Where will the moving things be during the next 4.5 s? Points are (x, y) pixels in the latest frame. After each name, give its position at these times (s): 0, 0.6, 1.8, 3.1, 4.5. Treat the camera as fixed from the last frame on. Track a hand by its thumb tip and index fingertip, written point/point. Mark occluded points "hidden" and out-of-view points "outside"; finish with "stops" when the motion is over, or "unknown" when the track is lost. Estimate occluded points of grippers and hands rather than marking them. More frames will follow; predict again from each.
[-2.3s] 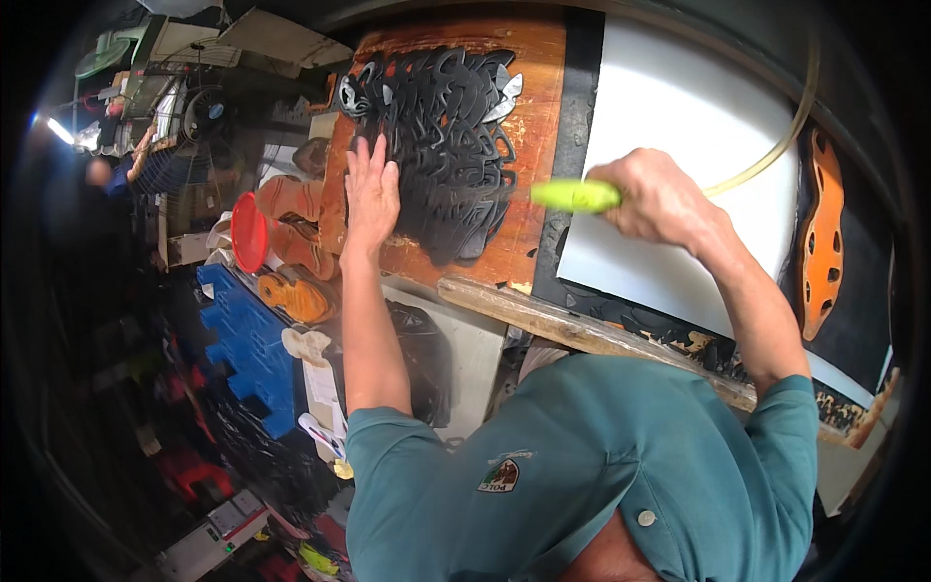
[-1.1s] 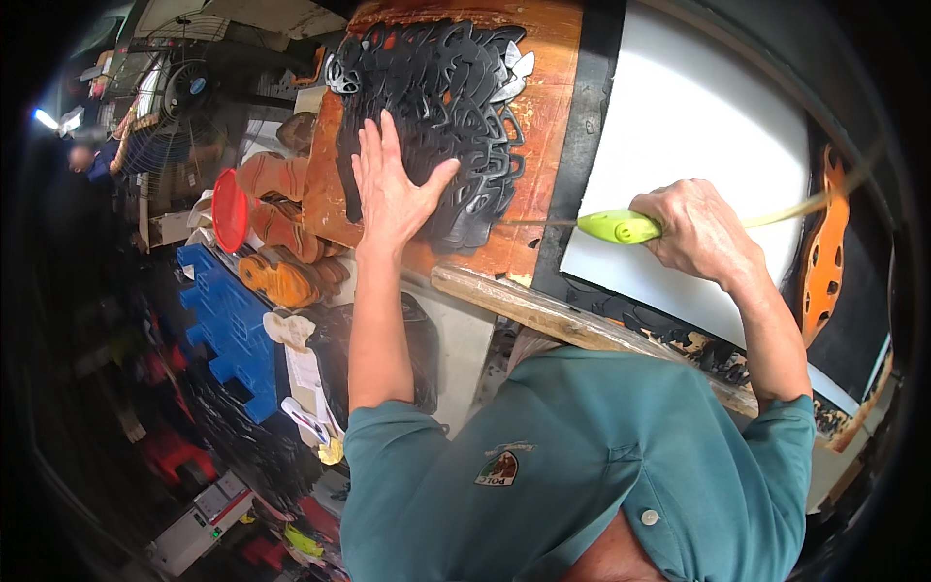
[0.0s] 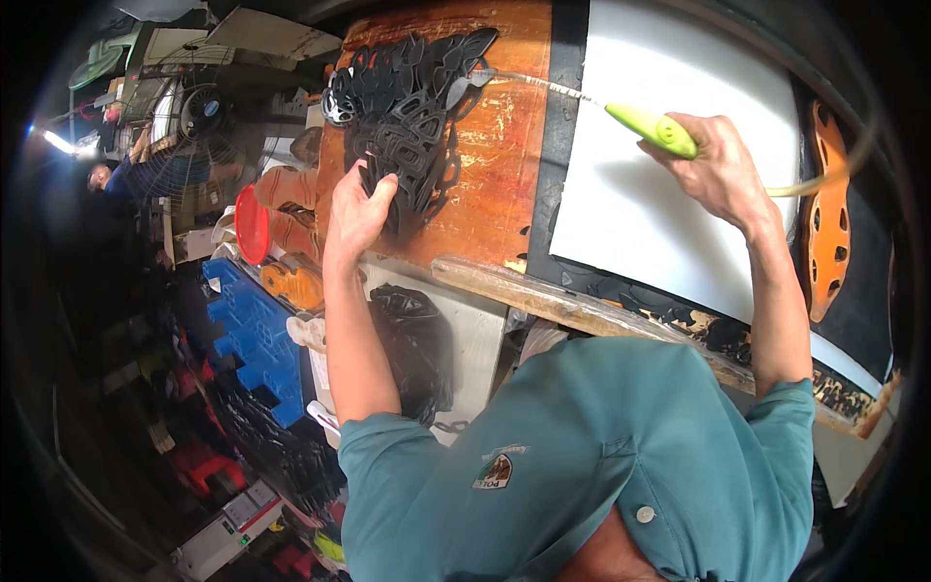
green spray gun with long metal nozzle: (650, 129) (648, 149) (593, 156) (569, 143) (663, 153)
pile of black rubber cutouts: (404, 119) (411, 119) (422, 135) (416, 135) (423, 140)
left hand: (390, 179)/(390, 168) (462, 188)/(399, 138) (412, 164)/(371, 123) (377, 161)/(360, 125) (388, 179)/(365, 129)
right hand: (652, 155)/(658, 152) (656, 177)/(656, 172) (608, 154)/(611, 149) (582, 142)/(591, 136) (666, 175)/(674, 170)

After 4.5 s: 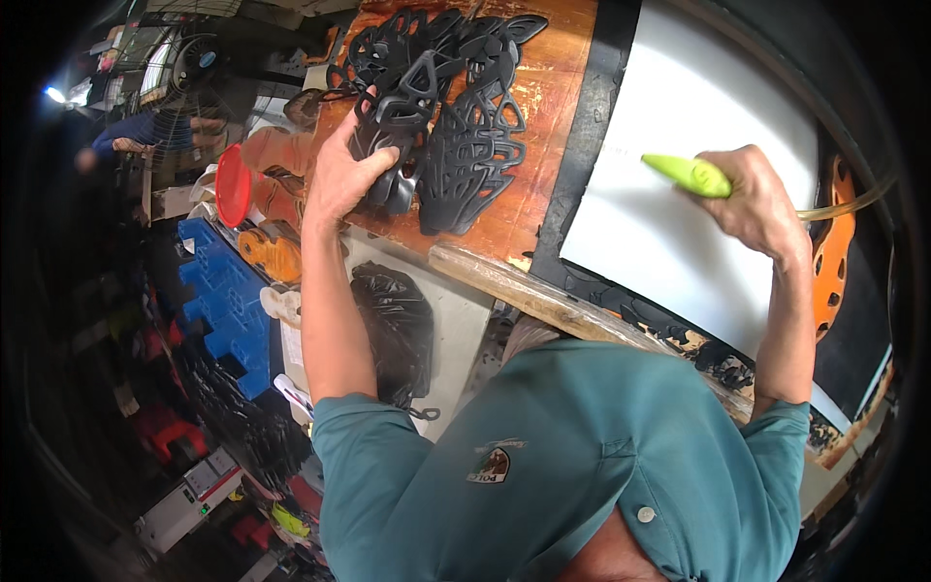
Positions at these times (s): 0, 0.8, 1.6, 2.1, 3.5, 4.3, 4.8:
green spray gun with long metal nozzle: (688, 175) (590, 112) (638, 109) (597, 127) (627, 215) (650, 234) (602, 181)
pile of black rubber cutouts: (436, 116) (438, 104) (443, 105) (451, 100) (448, 109) (454, 110) (456, 92)
left hand: (393, 154)/(374, 97) (414, 133)/(338, 116) (428, 130)/(395, 91) (379, 113)/(357, 99) (412, 102)/(389, 71) (458, 124)/(406, 79) (420, 102)/(407, 77)
right hand: (687, 197)/(695, 193) (603, 111)/(615, 99) (629, 133)/(641, 128) (601, 153)/(609, 142) (641, 222)/(645, 213) (663, 248)/(660, 234) (598, 194)/(621, 193)

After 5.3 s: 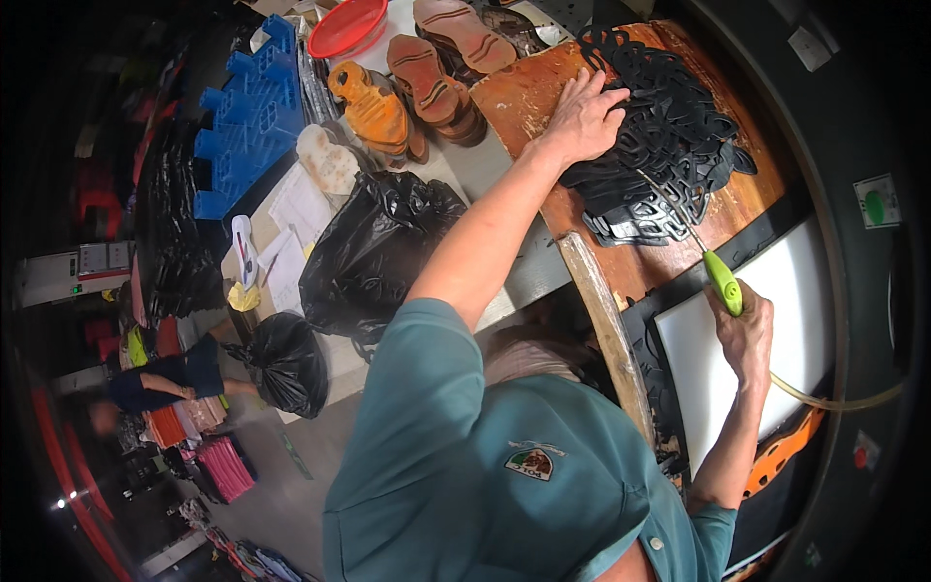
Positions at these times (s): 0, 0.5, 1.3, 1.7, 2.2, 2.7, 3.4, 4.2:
green spray gun with long metal nozzle: (722, 281) (731, 321) (723, 352) (724, 343) (732, 366) (731, 368) (733, 371) (747, 423)
pile of black rubber cutouts: (655, 138) (646, 152) (636, 156) (646, 155) (648, 157) (660, 156) (655, 137) (715, 194)
left hand: (621, 114)/(624, 91) (626, 108)/(602, 62) (603, 123)/(583, 118) (622, 143)/(603, 118) (621, 149)/(606, 130) (634, 175)/(628, 170) (613, 135)/(617, 134) (642, 203)/(699, 188)
right hand: (711, 292)/(720, 296) (715, 326)/(723, 330) (726, 365)/(732, 351) (729, 360)/(732, 347) (734, 381)/(738, 371) (735, 384)/(737, 372) (736, 382)/(739, 376) (747, 420)/(756, 408)

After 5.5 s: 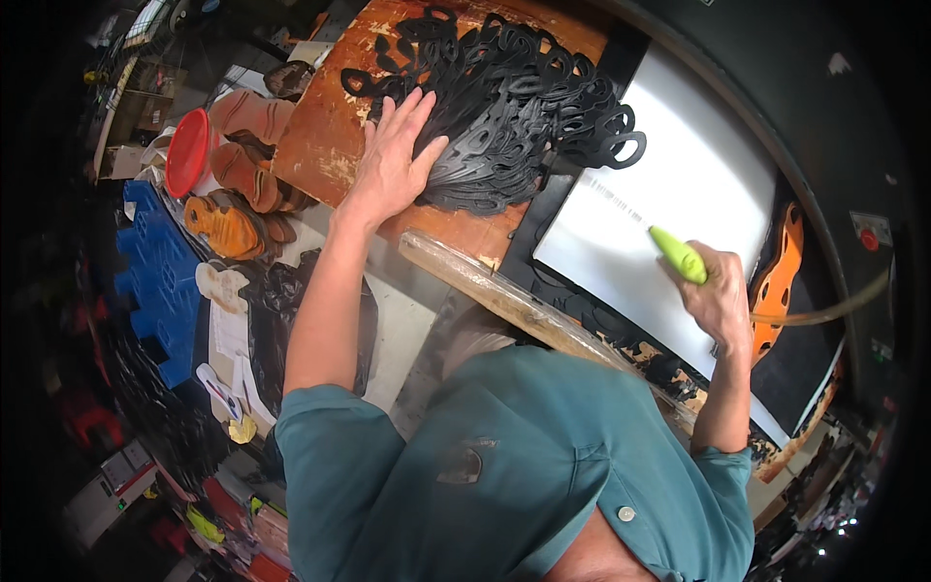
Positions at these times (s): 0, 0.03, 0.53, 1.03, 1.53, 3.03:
green spray gun with long metal nozzle: (676, 253) (678, 248) (675, 261) (655, 259) (665, 247) (607, 244)
left hand: (450, 147)/(428, 93) (453, 150)/(426, 93) (447, 146)/(414, 85) (461, 179)/(447, 98) (451, 162)/(435, 96) (400, 127)/(398, 93)
right hand: (664, 271)/(671, 269) (665, 267)/(674, 267) (662, 270)/(670, 264) (659, 260)/(670, 259) (655, 258)/(661, 255) (605, 251)/(619, 248)

